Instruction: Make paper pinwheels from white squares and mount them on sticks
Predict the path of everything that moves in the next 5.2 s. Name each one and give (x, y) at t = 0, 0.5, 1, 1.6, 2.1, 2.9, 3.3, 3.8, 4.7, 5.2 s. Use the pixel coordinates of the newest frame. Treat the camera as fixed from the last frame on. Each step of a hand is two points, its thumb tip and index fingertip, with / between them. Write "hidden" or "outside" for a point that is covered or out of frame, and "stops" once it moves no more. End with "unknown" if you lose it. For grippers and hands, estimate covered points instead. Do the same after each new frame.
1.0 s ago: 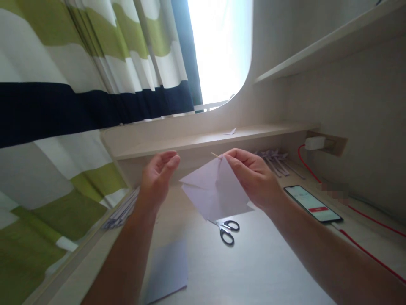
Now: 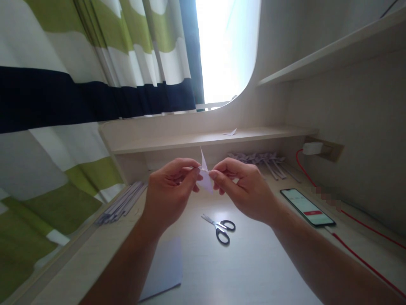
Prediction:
short cotton swab pin: (210, 173) (208, 175) (208, 178) (208, 181) (209, 180) (207, 182) (208, 180) (210, 181) (212, 177) (212, 178)
left hand: (202, 171)/(202, 167) (204, 176)/(204, 166) (201, 180)/(203, 168) (200, 179)/(205, 170) (202, 182)/(207, 172) (202, 178)/(206, 168) (206, 180)/(200, 172) (211, 182)/(207, 172) (204, 175)/(208, 173) (207, 180)/(206, 171)
right hand: (210, 174)/(211, 182) (210, 177)/(214, 184) (211, 180)/(216, 189) (211, 181)/(216, 194) (211, 179)/(218, 195) (211, 182)/(215, 191) (211, 181)/(214, 191) (212, 183)/(215, 192) stops

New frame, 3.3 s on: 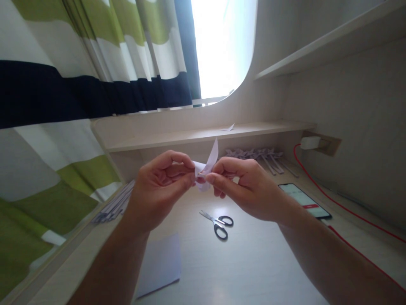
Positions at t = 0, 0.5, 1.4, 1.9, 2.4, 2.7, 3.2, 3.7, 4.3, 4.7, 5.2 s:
white slit paper square (pinwheel head): (205, 170) (205, 172) (205, 173) (205, 173) (205, 171) (204, 174) (203, 191) (201, 199) (202, 197) (194, 187) (191, 184)
short cotton swab pin: (204, 176) (205, 176) (207, 173) (207, 174) (206, 173) (207, 174) (208, 183) (209, 184) hidden hidden hidden
left hand: (202, 176)/(195, 168) (207, 178)/(202, 168) (199, 171)/(203, 168) (202, 176)/(201, 166) (201, 174)/(202, 166) (202, 177)/(203, 168) (202, 187)/(206, 181) (204, 192)/(207, 189) (207, 190)/(211, 188) (203, 183)/(207, 182) (200, 178)/(204, 178)
right hand: (207, 177)/(210, 187) (208, 178)/(211, 188) (211, 178)/(214, 187) (211, 179)/(214, 186) (211, 176)/(215, 187) (211, 178)/(214, 187) (208, 189)/(217, 201) (208, 189)/(222, 201) (205, 189)/(212, 193) (202, 186)/(206, 191) (201, 182)/(203, 187)

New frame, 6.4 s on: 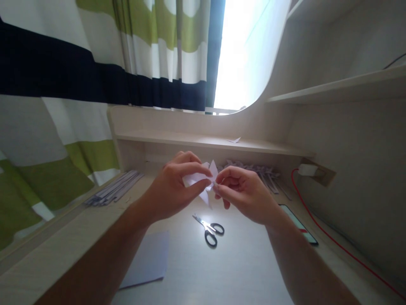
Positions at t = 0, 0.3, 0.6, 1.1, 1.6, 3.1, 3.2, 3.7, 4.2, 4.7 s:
white slit paper square (pinwheel head): (204, 180) (205, 174) (205, 178) (201, 191) (203, 190) (216, 175) (215, 175) (215, 173) (217, 174) (216, 177)
short cotton swab pin: (213, 182) (211, 178) (209, 185) (206, 194) (209, 189) (215, 182) (215, 182) (215, 182) (215, 183) (215, 185)
left hand: (210, 180)/(213, 173) (201, 165)/(198, 159) (202, 170)/(201, 162) (202, 174)/(203, 169) (203, 173)/(202, 173) (213, 185)/(213, 175) (211, 184)/(212, 174) (210, 185)/(212, 176) (211, 187)/(215, 177) (211, 188)/(216, 181)
right hand: (211, 190)/(215, 188) (214, 184)/(217, 183) (213, 190)/(214, 191) (214, 199)/(214, 200) (217, 195)/(215, 195) (221, 188)/(218, 188) (222, 187)/(219, 187) (222, 186)/(219, 187) (223, 188)/(218, 189) (226, 189)/(219, 192)

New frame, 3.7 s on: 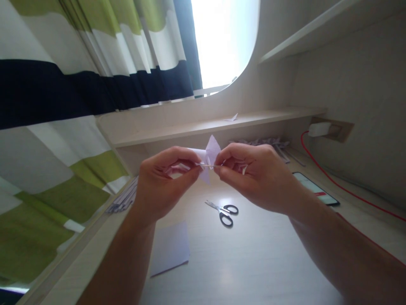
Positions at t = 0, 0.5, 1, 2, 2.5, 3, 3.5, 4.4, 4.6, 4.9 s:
white slit paper square (pinwheel head): (207, 157) (209, 158) (209, 161) (209, 171) (209, 172) (207, 167) (206, 166) stops
left hand: (205, 171)/(203, 161) (205, 172)/(206, 162) (206, 174)/(208, 165) (207, 176)/(209, 171) (209, 175)/(211, 170) (206, 175)/(206, 166) (201, 173)/(205, 160) (203, 172)/(204, 157) (202, 171)/(204, 161) (202, 170)/(202, 159)

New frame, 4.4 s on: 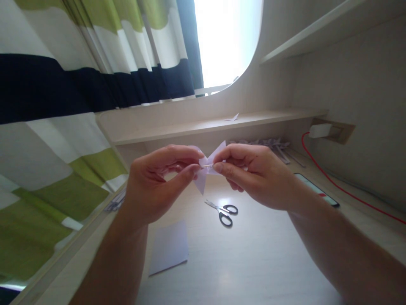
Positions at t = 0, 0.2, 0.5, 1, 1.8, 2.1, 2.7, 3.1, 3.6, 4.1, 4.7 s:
white slit paper square (pinwheel head): (205, 166) (204, 164) (205, 163) (205, 160) (205, 157) (205, 158) (205, 160) (205, 161) (203, 167) (205, 180) (205, 181)
left hand: (204, 171)/(205, 157) (203, 170)/(205, 160) (204, 169)/(203, 158) (204, 169)/(202, 160) (207, 172)/(208, 165) (209, 173)/(209, 169) (207, 174)/(208, 171) (205, 174)/(210, 172) (204, 173)/(209, 170) (207, 174)/(208, 164) (203, 170)/(203, 162)

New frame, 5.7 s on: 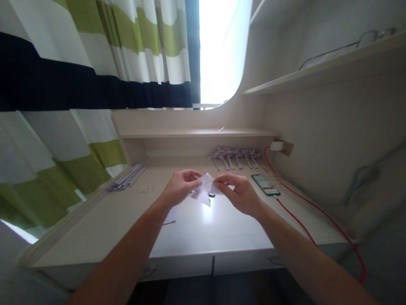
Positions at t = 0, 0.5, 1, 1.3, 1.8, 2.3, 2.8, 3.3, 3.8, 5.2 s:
white slit paper square (pinwheel head): (204, 187) (207, 185) (205, 189) (207, 193) (206, 194) (206, 193) (206, 193) (207, 194) (206, 193) (207, 199)
short cotton swab pin: hidden hidden (209, 180) (209, 186) (209, 187) (210, 188) (210, 187) (209, 187) (209, 188) (208, 191)
left hand: (205, 182)/(203, 177) (210, 176)/(209, 179) (204, 183)/(205, 185) (207, 184)/(207, 187) (208, 185)/(207, 188) (207, 184)/(206, 184) (207, 184)/(206, 184) (208, 185)/(207, 185) (208, 184)/(208, 185) (205, 191)/(208, 190)
right hand: (216, 184)/(213, 184) (219, 182)/(215, 184) (210, 181)/(210, 182) (210, 184)/(210, 186) (210, 186)/(211, 188) (210, 186)/(211, 188) (210, 185)/(212, 189) (209, 185)/(210, 188) (210, 185)/(210, 189) (210, 194)/(209, 191)

